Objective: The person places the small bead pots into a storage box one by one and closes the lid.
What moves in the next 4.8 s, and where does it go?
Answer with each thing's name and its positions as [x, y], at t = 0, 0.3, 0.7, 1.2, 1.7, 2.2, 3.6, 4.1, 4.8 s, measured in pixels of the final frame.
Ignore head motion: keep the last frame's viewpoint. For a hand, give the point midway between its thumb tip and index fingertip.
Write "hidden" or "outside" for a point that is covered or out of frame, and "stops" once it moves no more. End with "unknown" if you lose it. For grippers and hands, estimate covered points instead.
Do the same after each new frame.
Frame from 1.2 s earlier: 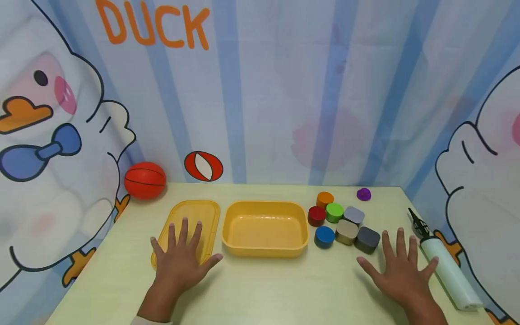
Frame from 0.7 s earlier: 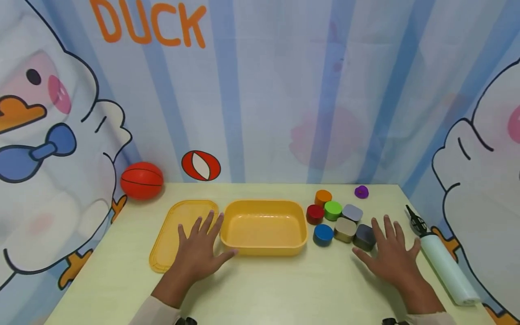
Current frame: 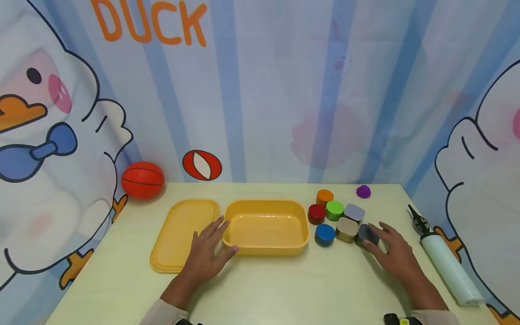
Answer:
dark gray square bead pot: [366, 236] [367, 236] [367, 236] [368, 236] [374, 229] [366, 219] [303, 205] [281, 206] [257, 208]
right hand: [357, 227] [358, 230] [358, 230] [359, 232] [367, 227] [359, 219] [301, 205] [281, 204] [258, 203]

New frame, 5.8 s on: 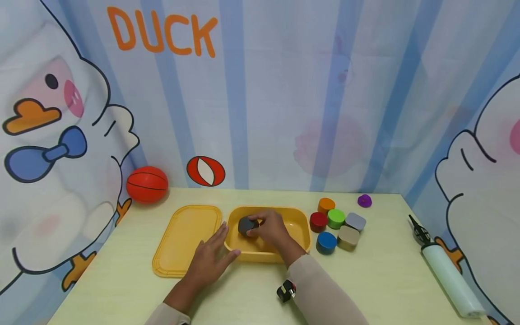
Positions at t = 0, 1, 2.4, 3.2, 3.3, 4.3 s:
right hand: [248, 220] [247, 220] [244, 219] [244, 218] [244, 218] [262, 213]

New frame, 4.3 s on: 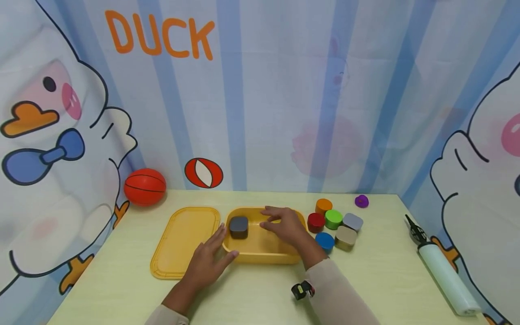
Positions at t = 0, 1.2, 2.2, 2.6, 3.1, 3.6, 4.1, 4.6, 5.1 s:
right hand: [260, 214] [313, 212] [336, 226] [335, 228] [334, 231] [336, 232] [337, 233] [338, 231] [337, 225]

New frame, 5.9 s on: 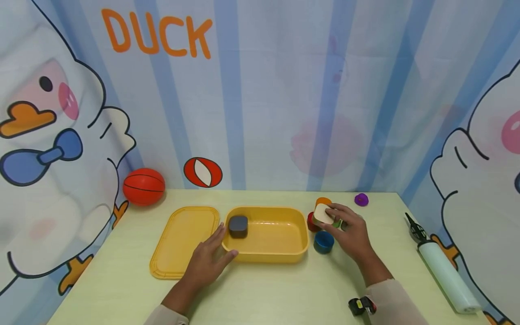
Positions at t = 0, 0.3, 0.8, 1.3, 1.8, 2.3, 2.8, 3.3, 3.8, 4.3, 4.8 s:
beige square bead pot: [323, 216] [315, 214] [297, 213] [278, 217] [261, 226] [254, 234] [253, 239] [252, 240] [251, 240] [245, 240] [242, 240]
right hand: [318, 213] [311, 210] [294, 209] [276, 213] [260, 223] [254, 230] [252, 234] [252, 236] [255, 235] [249, 236] [250, 235]

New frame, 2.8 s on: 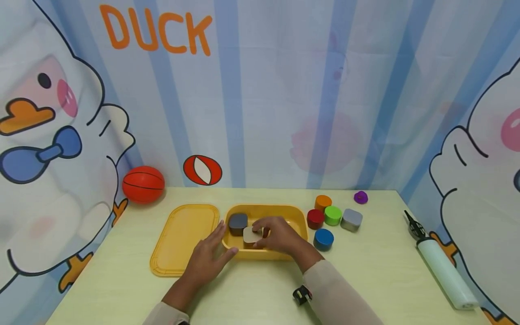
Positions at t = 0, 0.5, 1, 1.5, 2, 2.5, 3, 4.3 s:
beige square bead pot: [253, 237] [252, 237] [251, 238] [245, 238] [242, 238] [238, 238] stops

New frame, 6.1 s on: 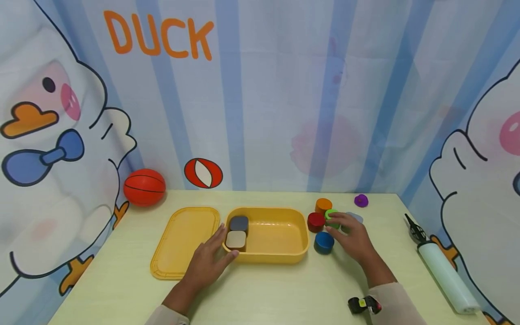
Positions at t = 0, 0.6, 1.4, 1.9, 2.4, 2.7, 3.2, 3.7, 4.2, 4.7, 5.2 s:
light gray square bead pot: [355, 219] [355, 219] [351, 222] [351, 223] [351, 223] [352, 222] [354, 217] [350, 214] [337, 210] [316, 205] [297, 206]
right hand: [321, 219] [336, 218] [341, 217] [345, 217] [345, 218] [347, 218] [348, 214] [345, 211] [333, 208] [315, 204] [298, 205]

